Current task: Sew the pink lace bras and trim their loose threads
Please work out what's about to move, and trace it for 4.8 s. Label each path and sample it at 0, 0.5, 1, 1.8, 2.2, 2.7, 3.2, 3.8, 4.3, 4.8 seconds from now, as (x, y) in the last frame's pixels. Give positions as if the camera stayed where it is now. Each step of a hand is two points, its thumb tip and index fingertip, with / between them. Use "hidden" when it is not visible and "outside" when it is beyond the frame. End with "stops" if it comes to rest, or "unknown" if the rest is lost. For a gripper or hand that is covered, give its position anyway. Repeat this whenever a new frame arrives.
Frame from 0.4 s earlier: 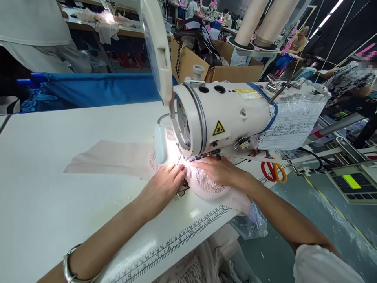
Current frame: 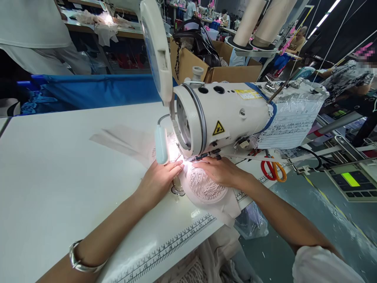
pale pink lace bra: (186, 171) (189, 172) (191, 177) (189, 179) (183, 180) (185, 180) (175, 181) (173, 177) (169, 176) (167, 171)
left hand: (172, 170)/(184, 169) (176, 170)/(184, 168) (183, 184)/(189, 170) (176, 178)/(187, 167) (173, 173)/(184, 164) (191, 181)/(193, 179) (182, 171)/(187, 173) (180, 178)/(188, 174) (183, 174)/(186, 174) (180, 173)/(186, 173)
right hand: (207, 169)/(194, 167) (199, 164)/(201, 167) (198, 163)/(202, 165) (204, 168)/(192, 165) (200, 168)/(191, 166) (202, 167)/(192, 165) (201, 167)/(190, 171) stops

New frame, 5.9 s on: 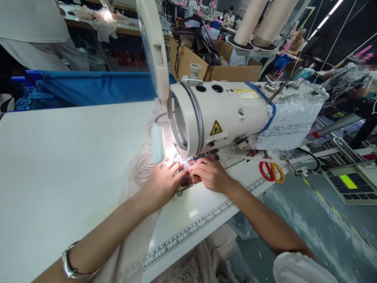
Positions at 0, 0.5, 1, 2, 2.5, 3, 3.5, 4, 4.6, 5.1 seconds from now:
pale pink lace bra: (153, 161) (148, 152) (145, 146) (146, 146) (140, 143) (142, 143) (140, 143) (136, 226) outside outside
orange thread snips with black blades: hidden hidden (251, 156) (262, 157) (222, 170) (197, 158) (199, 159) (172, 209) hidden hidden
left hand: (177, 177)/(186, 172) (168, 169)/(181, 164) (164, 166)/(173, 159) (160, 167)/(173, 160) (163, 159)/(173, 154) (164, 158)/(170, 153) (140, 155)/(137, 148) (159, 220)/(154, 207) outside outside
right hand: (196, 171)/(190, 175) (198, 167)/(191, 172) (220, 164)/(216, 167) (261, 157)/(254, 160) (225, 166)/(218, 165) (207, 131)/(202, 145) (201, 150)/(200, 150) (168, 199)/(168, 184) outside/(211, 259) (221, 267)/(243, 255)

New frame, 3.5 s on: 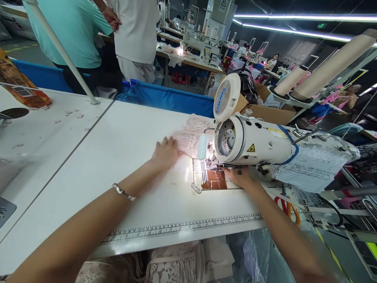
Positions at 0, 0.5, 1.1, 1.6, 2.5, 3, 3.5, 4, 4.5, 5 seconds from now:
pale pink lace bra: (183, 143) (165, 200) (194, 280) outside outside outside outside (193, 255) (201, 242) (204, 225)
orange thread snips with black blades: (224, 169) (201, 192) hidden hidden (274, 252) (282, 256) outside (250, 194) (260, 201) (260, 201)
left hand: (180, 152)/(178, 146) (179, 205)/(179, 193) (203, 264)/(184, 265) (197, 270)/(173, 259) (194, 225)/(172, 239) (198, 220)/(177, 232) outside (146, 238)/(182, 229) (163, 240)/(188, 213) (135, 225)/(147, 192)
right hand: (225, 164)/(223, 164) (191, 191)/(194, 180) (229, 274)/(218, 247) (229, 249)/(245, 256) (253, 247)/(252, 249) (259, 254)/(259, 252) (301, 275)/(277, 274) (243, 191)/(240, 183) unknown

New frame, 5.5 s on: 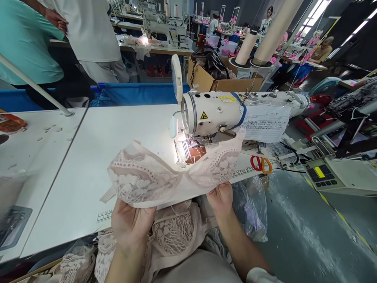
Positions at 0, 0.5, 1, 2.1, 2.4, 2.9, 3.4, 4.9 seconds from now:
pale pink lace bra: (181, 179) (182, 177) (183, 177) (184, 175) (184, 176) (188, 228) (189, 230) (179, 177)
left hand: (125, 186)/(132, 165) (127, 184)/(133, 162) (127, 184)/(133, 163) (123, 183)/(138, 163) (128, 183)/(138, 163) (109, 244)/(114, 244) (104, 256)/(113, 253) (138, 205)/(143, 188)

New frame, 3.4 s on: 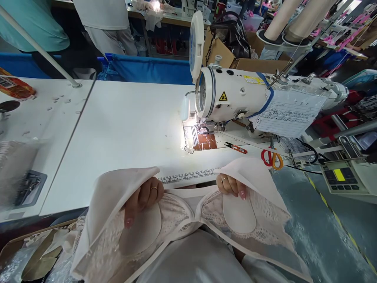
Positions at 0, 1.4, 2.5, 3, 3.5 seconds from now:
pale pink lace bra: (196, 214) (187, 161) (186, 163) (187, 164) (178, 159)
left hand: (113, 228)/(121, 225) (145, 183)/(151, 168) (171, 169)/(182, 157) (172, 169)/(180, 155) (156, 173)/(143, 151)
right hand: (244, 196)/(231, 196) (222, 173)/(220, 174) (201, 167)/(193, 158) (202, 165)/(195, 156) (201, 182)/(201, 167)

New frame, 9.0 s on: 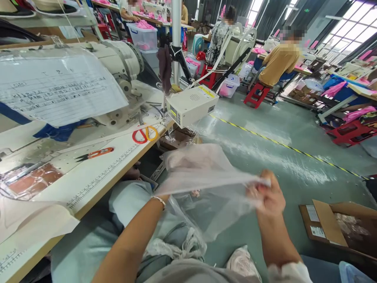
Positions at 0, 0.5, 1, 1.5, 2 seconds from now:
clear plastic bag: (209, 189) (201, 190) (190, 214) (166, 215) (166, 215)
right hand: (246, 172)/(258, 175) (233, 149)/(244, 153) (188, 162)/(189, 161) (55, 147)/(57, 142) (36, 142)/(41, 134)

